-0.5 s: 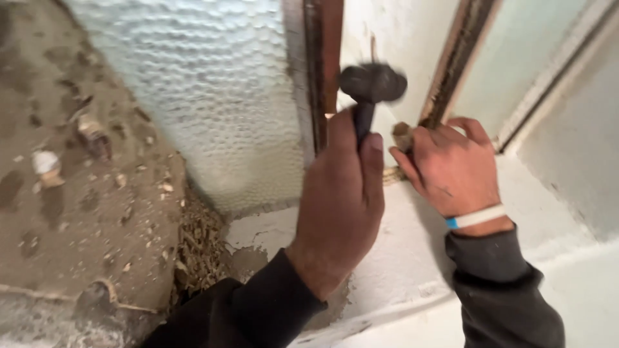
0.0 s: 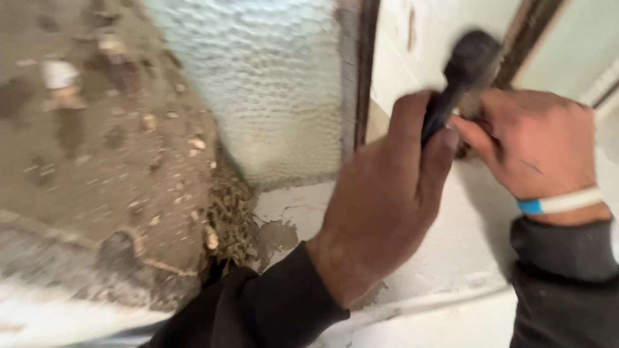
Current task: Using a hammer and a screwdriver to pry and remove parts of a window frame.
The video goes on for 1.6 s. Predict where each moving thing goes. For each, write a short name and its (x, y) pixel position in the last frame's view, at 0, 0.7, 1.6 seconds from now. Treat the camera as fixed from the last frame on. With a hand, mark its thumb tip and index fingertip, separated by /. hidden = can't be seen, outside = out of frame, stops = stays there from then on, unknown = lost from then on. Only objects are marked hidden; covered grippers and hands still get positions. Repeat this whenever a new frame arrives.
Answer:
dark ball-peen hammer: (458, 82) (486, 83) (478, 106)
screwdriver with amber handle: (472, 108) (481, 124) (468, 130)
left hand: (452, 118)/(436, 82) (472, 173)/(463, 107) (446, 168)/(435, 148)
right hand: (446, 125)/(493, 128) (462, 145)/(503, 141) (456, 149)/(487, 144)

